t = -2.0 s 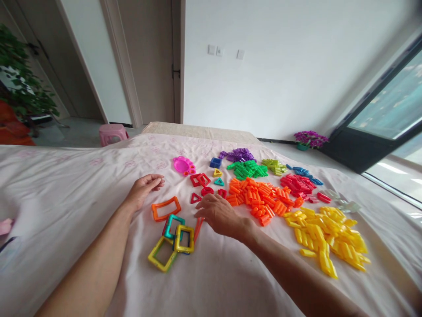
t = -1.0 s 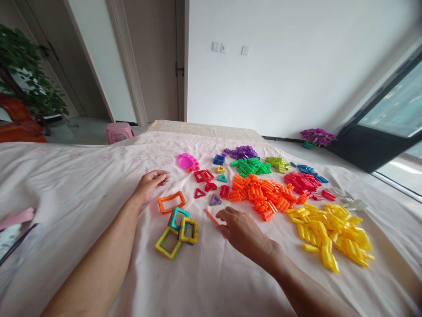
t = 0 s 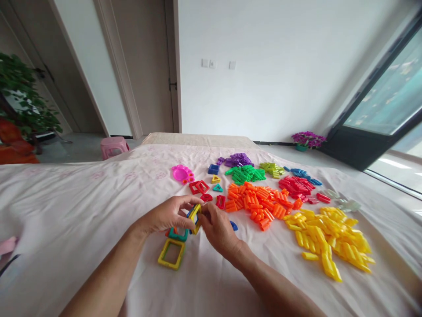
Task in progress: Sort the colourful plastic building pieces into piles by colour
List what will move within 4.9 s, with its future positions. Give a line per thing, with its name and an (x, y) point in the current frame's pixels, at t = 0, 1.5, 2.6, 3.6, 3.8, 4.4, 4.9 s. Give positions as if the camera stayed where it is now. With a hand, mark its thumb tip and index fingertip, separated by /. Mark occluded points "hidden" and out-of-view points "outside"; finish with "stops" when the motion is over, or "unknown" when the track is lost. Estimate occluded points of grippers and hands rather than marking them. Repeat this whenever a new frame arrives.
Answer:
yellow square tile: (196, 218) (198, 200) (214, 193) (251, 245) stops
blue square tile: (193, 217) (190, 208) (186, 196) (189, 201) (195, 203) (214, 169) (214, 167)
left hand: (195, 225)/(203, 202) (191, 192)/(196, 189) (181, 193)/(181, 183) (184, 197)/(183, 188) (191, 199)/(189, 191) (167, 188)/(164, 183) (151, 192)/(153, 188)
right hand: (201, 216)/(203, 220) (202, 212)/(203, 213) (215, 207)/(210, 204) (257, 250)/(248, 250) (225, 226)/(219, 209) (214, 178)/(215, 169) (216, 170)/(216, 165)

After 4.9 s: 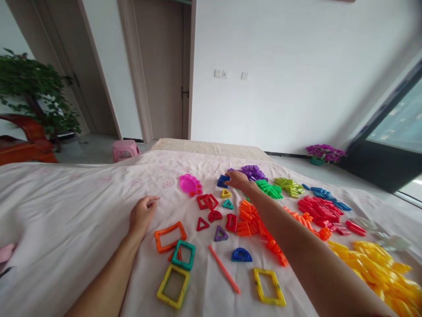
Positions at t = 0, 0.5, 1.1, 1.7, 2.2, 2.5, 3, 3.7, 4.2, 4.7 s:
teal square tile: (183, 254) (183, 254) (183, 255) (200, 234) (207, 235) (206, 242) (197, 251) (197, 251) (197, 251) (207, 243)
magenta triangle tile: hidden hidden hidden (193, 231) (200, 226) (194, 222) (203, 222) (221, 231) hidden hidden
left hand: (156, 203)/(158, 200) (157, 205)/(160, 201) (157, 205)/(160, 202) (185, 218)/(190, 210) (207, 238)/(209, 222) (198, 222)/(197, 222) (204, 221)/(200, 215) (171, 205)/(171, 202) (169, 205)/(169, 201) (174, 207)/(172, 204)
right hand: (227, 183)/(226, 177) (182, 227)/(179, 216) (179, 263)/(183, 239) (205, 231)/(197, 234) (212, 231)/(204, 236) (208, 241)/(202, 244) (210, 231)/(210, 224) (224, 226)/(215, 224) (214, 244)/(204, 238) (207, 249)/(210, 250)

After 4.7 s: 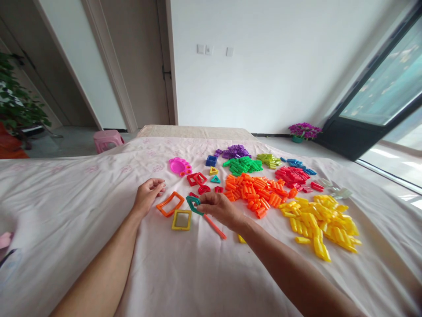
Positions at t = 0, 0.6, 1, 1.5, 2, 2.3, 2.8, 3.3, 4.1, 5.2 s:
teal square tile: (195, 205) (199, 221) (199, 238) stops
yellow square tile: (182, 220) (186, 218) (189, 196) (193, 198) (195, 196) (193, 197) (192, 200) (195, 193) (187, 202) (235, 214)
lime green square tile: hidden hidden (190, 196) (194, 199) (198, 197) (197, 197) (206, 189) (198, 194) (200, 202) (185, 221)
red square tile: hidden hidden hidden hidden (189, 191) (188, 193) (181, 190) (182, 191) (176, 190) (187, 195)
left hand: (165, 184)/(163, 183) (183, 229)/(193, 214) (185, 197)/(194, 186) (190, 199)/(200, 194) (191, 194)/(199, 187) (193, 196)/(199, 187) (182, 188)/(191, 184) (189, 192)/(193, 185) (184, 198)/(187, 186) (193, 191)/(196, 190)
right hand: (196, 210)/(199, 211) (202, 234)/(202, 233) (198, 210)/(200, 190) (188, 210)/(190, 189) (191, 212)/(196, 187) (191, 214)/(194, 188) (203, 194)/(199, 182) (189, 204)/(193, 190) (198, 206)/(194, 199) (236, 226)/(227, 207)

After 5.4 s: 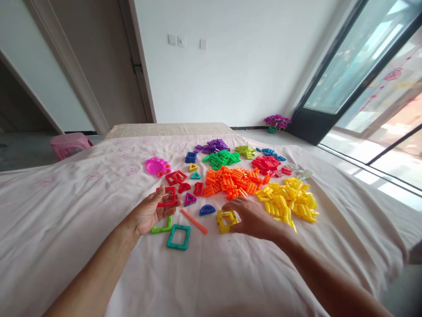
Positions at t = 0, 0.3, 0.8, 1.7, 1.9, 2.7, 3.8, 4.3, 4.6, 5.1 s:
lime green square tile: (162, 225) (162, 225) (162, 225) (162, 225) (162, 225) (162, 225) (160, 222) (170, 192) (173, 194) (238, 202)
red square tile: (167, 197) (167, 197) (177, 204) (180, 174) (180, 174) (173, 174) (177, 175) stops
left hand: (165, 188)/(174, 190) (163, 186)/(176, 188) (174, 197)/(187, 192) (113, 186)/(111, 183) (114, 186)/(112, 183) (118, 186)/(116, 183) (119, 186)/(118, 182) (163, 188)/(174, 187) (169, 193)/(179, 189) (151, 188)/(151, 184)
right hand: (232, 228)/(223, 211) (226, 227)/(219, 211) (178, 218)/(172, 195) (185, 179)/(175, 172) (182, 181)/(173, 172) (174, 184)/(169, 173) (165, 229)/(163, 216) (169, 205)/(169, 188) (176, 207)/(172, 191) (244, 211)/(234, 196)

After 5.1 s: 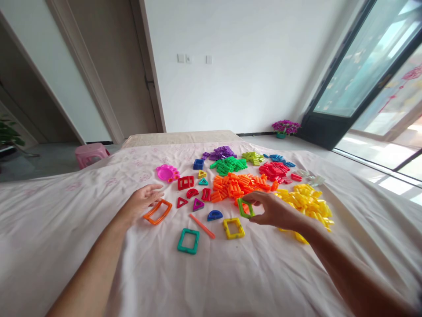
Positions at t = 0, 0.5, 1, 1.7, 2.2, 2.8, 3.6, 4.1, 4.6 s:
lime green square tile: (245, 208) (258, 227) stops
orange curved frame tile: (158, 211) (162, 209) (165, 204) (171, 218) stops
left hand: (163, 192)/(163, 190) (164, 221)/(160, 210) (162, 214)/(169, 205) (167, 227)/(176, 212) (140, 201)/(135, 197) (138, 202)/(132, 196) (187, 184)/(191, 174) unknown
right hand: (251, 217)/(241, 202) (256, 220)/(249, 211) (228, 212)/(223, 215) (214, 248)/(204, 239) (209, 271)/(213, 273) (200, 300)/(209, 294) unknown

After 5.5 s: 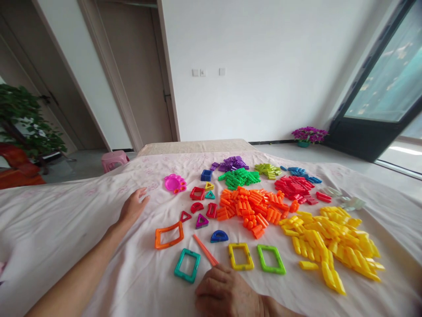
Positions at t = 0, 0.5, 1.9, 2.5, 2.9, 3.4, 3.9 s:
orange curved frame tile: (169, 235) (169, 235) (169, 235) (169, 235) (169, 235) (170, 235) (158, 216)
left hand: (147, 197)/(145, 190) (144, 207)/(143, 201) unknown
right hand: (199, 313)/(201, 310) outside (173, 296)/(171, 288) (189, 268)/(184, 265) (198, 252)/(191, 242) (179, 289)/(178, 264) (184, 281)/(178, 255)

